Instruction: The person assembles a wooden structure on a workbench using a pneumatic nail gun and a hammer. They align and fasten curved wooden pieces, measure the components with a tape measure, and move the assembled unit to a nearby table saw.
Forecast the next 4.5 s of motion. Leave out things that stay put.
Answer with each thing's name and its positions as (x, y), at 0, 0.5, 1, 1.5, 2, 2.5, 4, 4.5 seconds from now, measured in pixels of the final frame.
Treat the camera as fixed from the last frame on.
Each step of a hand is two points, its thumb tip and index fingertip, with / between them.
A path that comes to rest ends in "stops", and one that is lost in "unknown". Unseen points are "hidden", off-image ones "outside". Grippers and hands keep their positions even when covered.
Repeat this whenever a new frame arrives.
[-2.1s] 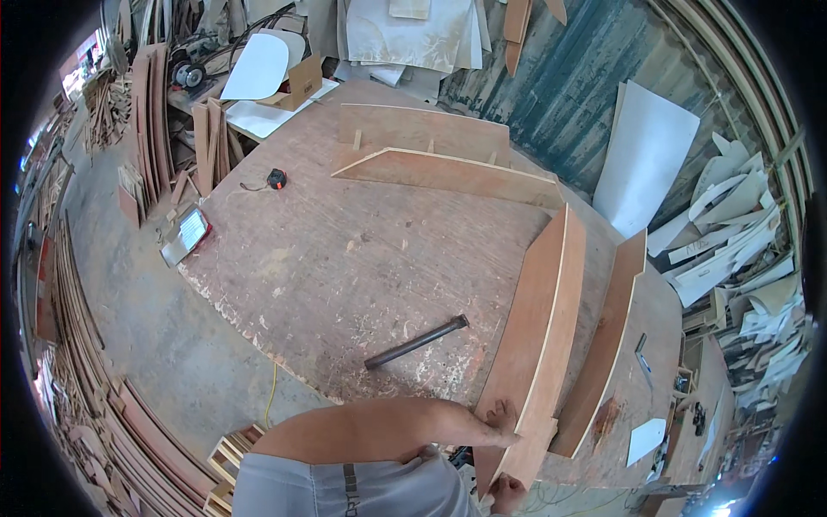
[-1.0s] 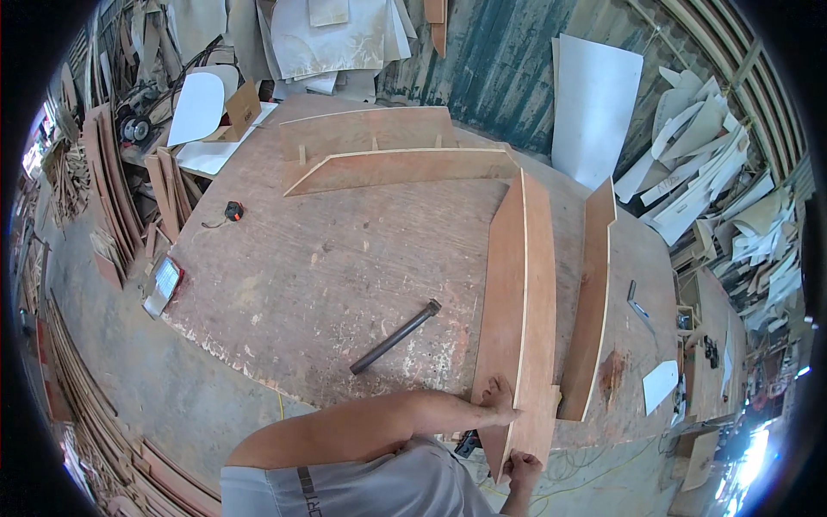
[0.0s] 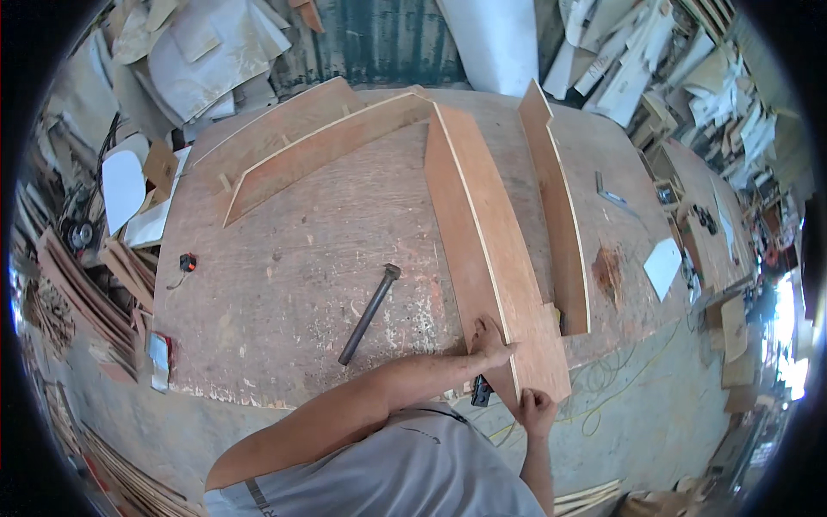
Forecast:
long notched plywood assembly: (488, 239) (489, 248) (492, 255) (486, 248) (492, 248) (496, 267) (489, 245) (501, 257)
left hand: (517, 346)/(479, 313) (513, 346)/(479, 315) (511, 344)/(472, 310) (508, 343)/(473, 311) (509, 345)/(478, 310) (513, 343)/(473, 311) (453, 218)/(441, 216) (369, 203)/(386, 201)
right hand: (527, 392)/(526, 397) (521, 388)/(521, 402) (517, 394)/(519, 397) (518, 388)/(521, 391) (515, 406)/(519, 409) (511, 397)/(518, 395) (563, 400)/(547, 399) (672, 380)/(673, 380)

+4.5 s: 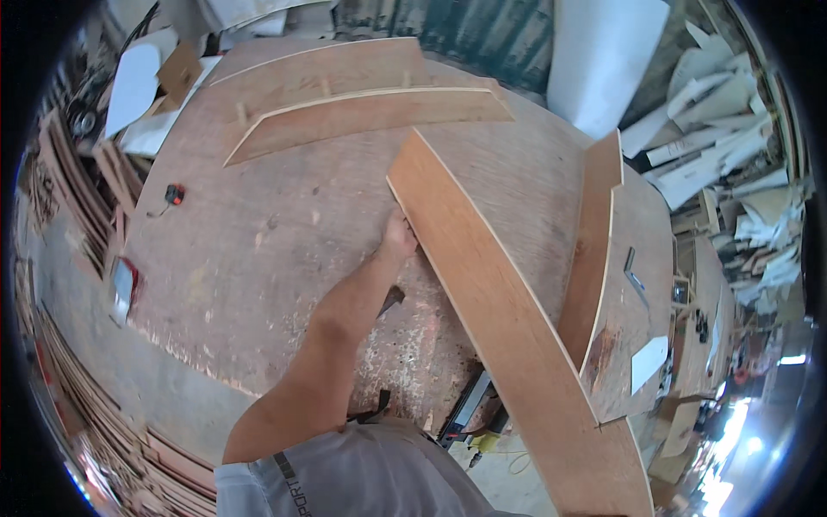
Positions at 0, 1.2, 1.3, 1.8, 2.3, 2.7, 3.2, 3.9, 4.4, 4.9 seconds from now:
long notched plywood assembly: (517, 323) (331, 221) (334, 220) (313, 257) (264, 284) (252, 296) (248, 292) (259, 285) (261, 284) (271, 283)
dark metal claw hammer: (392, 299) (392, 299) (360, 328) (439, 391) (253, 404) (240, 406) (237, 389) (251, 393) (236, 396) (244, 399)
left hand: (398, 197)/(416, 199) (235, 267)/(223, 284) (244, 275)/(229, 288) (213, 322)/(221, 326) (199, 335)/(223, 321) (198, 336)/(220, 322) (192, 326)/(216, 310) (191, 324)/(219, 307) (187, 328)/(214, 312) (194, 329)/(218, 318)
right hand: (610, 492)/(610, 488) (369, 334)/(370, 342) (351, 320)/(359, 326) (443, 377)/(435, 388) (284, 417)/(288, 397) (270, 409)/(267, 387) (264, 397)/(263, 375) (272, 393)/(273, 374) (261, 391)/(258, 362) (271, 403)/(275, 370)

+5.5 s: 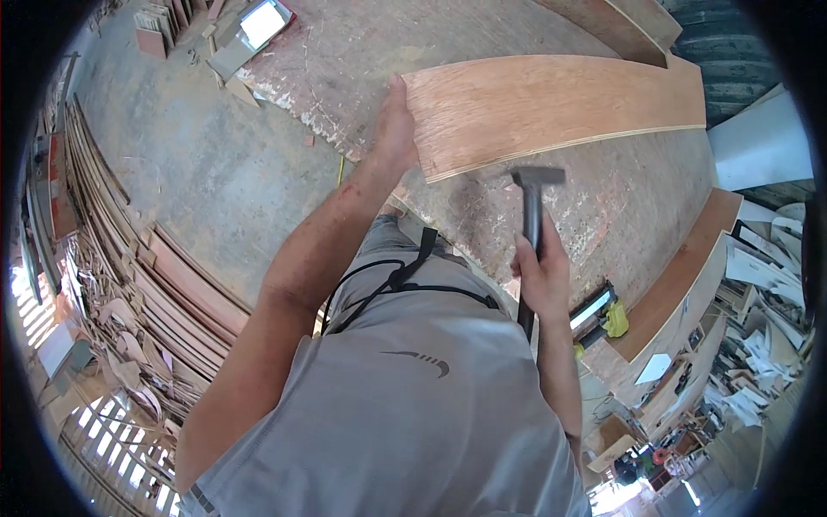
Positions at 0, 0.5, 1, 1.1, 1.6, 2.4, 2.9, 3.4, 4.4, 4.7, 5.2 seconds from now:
long notched plywood assembly: (565, 101) (565, 101) (569, 107) (570, 110) (572, 109) (578, 120) (576, 117) (580, 116) (600, 117) (597, 111) (602, 117)
dark metal claw hammer: (532, 230) (494, 197) (501, 214) (501, 215) (498, 210) (506, 238) (544, 249) (556, 244) stops
left hand: (394, 79)/(435, 83) (396, 79)/(435, 83) (403, 85)/(438, 92) (403, 89)/(437, 95) (402, 89)/(436, 92) (412, 104)/(440, 112) (445, 168)/(440, 140) (441, 178)/(436, 143) (418, 108)/(430, 114) (410, 107)/(427, 111) (409, 106)/(423, 112)
right hand: (521, 241)/(535, 207) (486, 206)/(502, 172) (493, 226)/(506, 188) (492, 224)/(505, 186) (493, 218)/(509, 183) (500, 243)/(515, 222) (549, 221)/(556, 223) (447, 184)/(440, 214) (447, 203)/(452, 191) (439, 178)/(445, 173) (439, 204)/(444, 195)

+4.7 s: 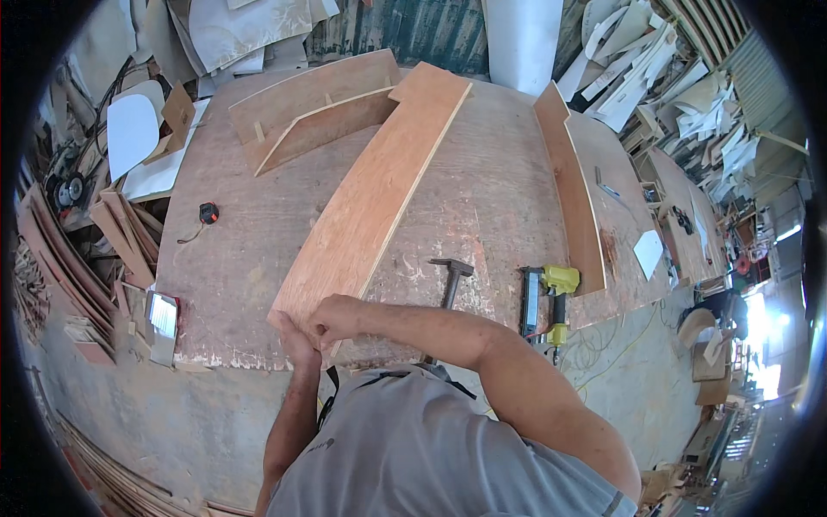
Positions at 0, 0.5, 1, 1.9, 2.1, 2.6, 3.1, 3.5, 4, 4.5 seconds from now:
right hand: (326, 340)/(328, 333) (340, 355)/(337, 347) (320, 346)/(326, 338) (325, 345)/(326, 339) (336, 353)/(332, 346) (343, 351)/(343, 346) (335, 350)/(336, 344) (345, 350)/(344, 346) (335, 349)/(334, 343) (334, 337)/(334, 331)

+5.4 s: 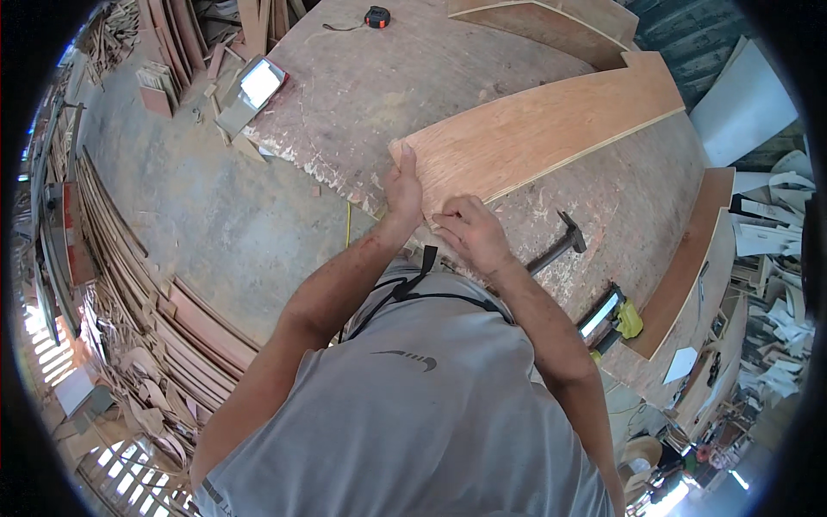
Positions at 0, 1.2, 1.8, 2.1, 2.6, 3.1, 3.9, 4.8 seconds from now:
long notched plywood assembly: (545, 129) (550, 126) (546, 128) (547, 128) (535, 112) (535, 112) (531, 109) (517, 103)
dark metal claw hammer: (549, 253) (501, 232) (486, 234) (487, 233) (492, 221) (462, 199) (432, 193) (423, 192)
left hand: (407, 147)/(426, 152) (398, 138)/(418, 144) (398, 138)/(418, 145) (398, 138)/(418, 145) (385, 113)/(407, 117) (385, 114)/(403, 119) (389, 112)/(408, 128) (379, 97)/(397, 111)
right hand: (442, 235)/(444, 223) (492, 244)/(505, 204) (480, 246)/(493, 208) (480, 248)/(493, 209) (483, 236)/(497, 198) (461, 218)/(473, 168) (455, 220)/(442, 165) (433, 216)/(425, 165)

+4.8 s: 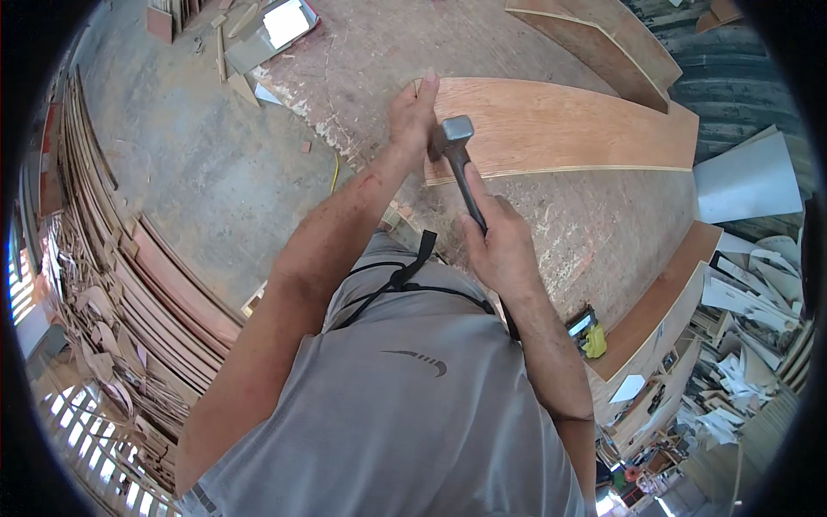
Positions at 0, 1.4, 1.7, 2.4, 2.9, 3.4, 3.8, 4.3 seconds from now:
long notched plywood assembly: (569, 127) (576, 133) (576, 129) (577, 118) (590, 127) stops
dark metal claw hammer: (470, 198) (555, 260) stops
left hand: (428, 73)/(441, 93) (420, 90)/(437, 104) (419, 89)/(429, 110) (420, 84)/(430, 108) (428, 90)/(439, 108) (432, 90)/(438, 110) (432, 83)/(441, 103) (432, 94)/(439, 114)
right hand: (465, 221)/(473, 167) (440, 205)/(452, 184) (429, 197)/(443, 179) (434, 186)/(439, 181) (441, 177)/(446, 171) (436, 183)/(441, 175) (440, 181)/(444, 177) (440, 174)/(447, 166)

